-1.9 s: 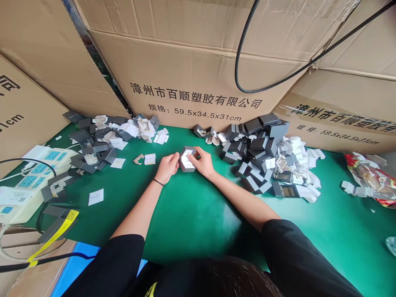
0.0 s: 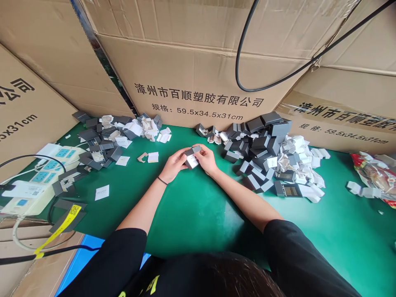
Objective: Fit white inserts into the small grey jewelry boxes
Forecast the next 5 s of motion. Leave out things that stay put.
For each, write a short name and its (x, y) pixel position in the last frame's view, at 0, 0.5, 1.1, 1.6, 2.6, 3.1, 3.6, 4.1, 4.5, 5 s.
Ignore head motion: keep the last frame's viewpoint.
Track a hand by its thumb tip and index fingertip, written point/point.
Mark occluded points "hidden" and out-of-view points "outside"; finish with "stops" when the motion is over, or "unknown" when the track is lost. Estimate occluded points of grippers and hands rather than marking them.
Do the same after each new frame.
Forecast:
grey jewelry box: (192, 158) (192, 158) (192, 159) (187, 152) (193, 143) (259, 119) (271, 119) stops
left hand: (187, 155)/(190, 149) (187, 154)/(190, 150) (186, 154)/(191, 152) (182, 153)/(187, 145) (190, 150)/(191, 139) (261, 127)/(264, 118) (239, 142)/(244, 125) (149, 152)/(152, 145) (123, 156)/(117, 145) (147, 149)/(140, 148)
right hand: (194, 150)/(193, 148) (192, 151)/(194, 151) (196, 149)/(194, 150) (192, 154)/(193, 156) (193, 152)/(192, 143) (265, 129)/(262, 125) (256, 136)/(256, 129) (186, 152)/(193, 164) (186, 151)/(190, 164) (185, 153)/(188, 164)

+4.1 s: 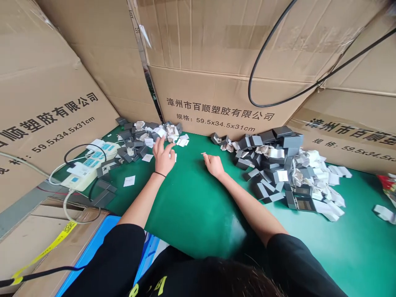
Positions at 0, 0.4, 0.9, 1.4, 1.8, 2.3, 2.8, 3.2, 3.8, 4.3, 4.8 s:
grey jewelry box: hidden hidden (170, 145) (188, 153) (189, 154) (186, 161) (201, 150) (200, 153) (193, 153) (195, 154) (202, 155)
white square insert: (174, 158) (174, 158) (174, 158) (174, 158) (174, 158) (202, 159) (220, 144) (217, 146) (204, 147) stops
small brown cardboard scrap: (164, 154) (164, 154) (164, 154) (164, 154) (164, 154) (197, 165) (197, 150) (197, 137) stops
left hand: (171, 151)/(174, 145) (150, 151)/(148, 143) (171, 147)/(166, 145) (191, 153)/(187, 152) (193, 152)/(195, 152) (193, 159)/(195, 160) (205, 147)/(207, 147) (203, 148)/(206, 148) (194, 146)/(198, 146) (197, 147)/(202, 148) (198, 145)/(206, 147)
right hand: (201, 153)/(207, 165) (202, 153)/(204, 165) (200, 155)/(202, 165) (196, 162)/(195, 154) (203, 154)/(200, 154) (203, 159)/(203, 159) (222, 145)/(221, 147) (218, 147)/(220, 149) (208, 151)/(205, 151) stops

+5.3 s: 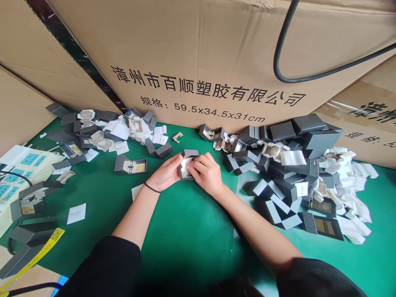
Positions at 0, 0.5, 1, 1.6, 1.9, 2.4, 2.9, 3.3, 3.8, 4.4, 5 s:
grey jewelry box: (188, 165) (184, 160) (185, 161) (185, 161) (182, 160) (190, 165) (193, 168) (191, 165) stops
white square insert: (186, 167) (183, 160) (184, 160) (184, 159) (182, 159) (188, 168) (192, 169) (191, 167) (188, 168) stops
left hand: (182, 155)/(190, 155) (176, 149)/(191, 151) (178, 149)/(193, 152) (175, 149)/(191, 151) (172, 149)/(190, 152) (185, 155)/(191, 155) (196, 163)/(196, 158) (192, 160)/(192, 155) (192, 161)/(190, 157) (183, 155)/(188, 154) (181, 152)/(190, 153)
right hand: (189, 166)/(188, 167) (187, 173)/(183, 169) (186, 170)/(183, 167) (183, 169)/(183, 169) (183, 170)/(180, 166) (195, 161)/(193, 159) (195, 161)/(196, 164) (198, 160)/(193, 160) (193, 163)/(191, 161) (192, 162)/(188, 160) (188, 167)/(187, 160)

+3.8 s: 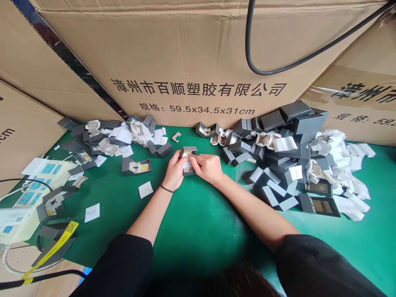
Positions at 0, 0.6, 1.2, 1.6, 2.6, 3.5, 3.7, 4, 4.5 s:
white square insert: (187, 163) (185, 161) (187, 162) (188, 163) (182, 156) (186, 161) stops
left hand: (190, 156)/(188, 154) (181, 152)/(186, 151) (179, 149)/(188, 149) (182, 150)/(191, 147) (175, 148)/(182, 145) (182, 151)/(187, 151) stops
right hand: (191, 158)/(190, 158) (191, 158)/(188, 156) (188, 163)/(187, 157) (189, 162)/(190, 159) (186, 166)/(187, 166) (189, 162)/(190, 159) stops

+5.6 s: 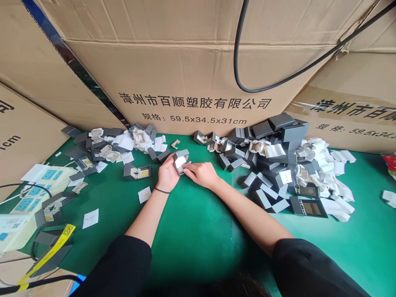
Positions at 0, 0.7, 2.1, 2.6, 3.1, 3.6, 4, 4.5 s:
grey jewelry box: (180, 163) (181, 164) (183, 165) (153, 176) (116, 193) (128, 195) (138, 196) (175, 184)
white square insert: (180, 162) (181, 163) (182, 163) (152, 174) (115, 192) (127, 192) (138, 193) (177, 180)
white folded box liner: hidden hidden hidden hidden (148, 152) (139, 149) (146, 151) (196, 168)
left hand: (175, 157)/(180, 152) (176, 157)/(181, 152) (176, 158)/(179, 155) (144, 167)/(148, 163) (102, 189)/(105, 182) (119, 187)/(124, 181) (130, 185)/(139, 177) (176, 171)/(186, 166)
right hand: (185, 171)/(184, 167) (181, 176)/(181, 169) (186, 169)/(185, 168) (176, 182)/(180, 184) (169, 169)/(179, 183) (143, 146)/(135, 136) (150, 156)/(149, 141) (198, 175)/(197, 162)

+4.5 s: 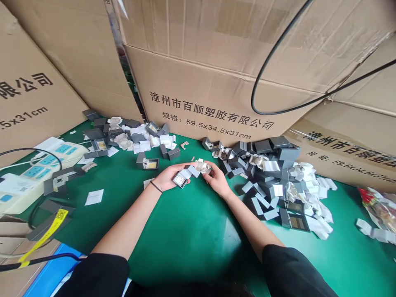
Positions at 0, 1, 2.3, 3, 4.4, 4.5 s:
grey jewelry box: (183, 177) (188, 178) (181, 176) (185, 181) (184, 172) (181, 169)
white square insert: (185, 174) (189, 175) (182, 173) (187, 177) (185, 169) (181, 167)
left hand: (186, 165)/(195, 163) (191, 167)/(196, 163) (184, 165)/(192, 159) (189, 168)/(198, 167) (183, 162)/(192, 163) (179, 160)/(189, 162)
right hand: (203, 174)/(203, 163) (209, 168)/(206, 165) (207, 170)/(208, 160) (202, 174)/(203, 162) (202, 173)/(204, 163) (205, 170)/(209, 161)

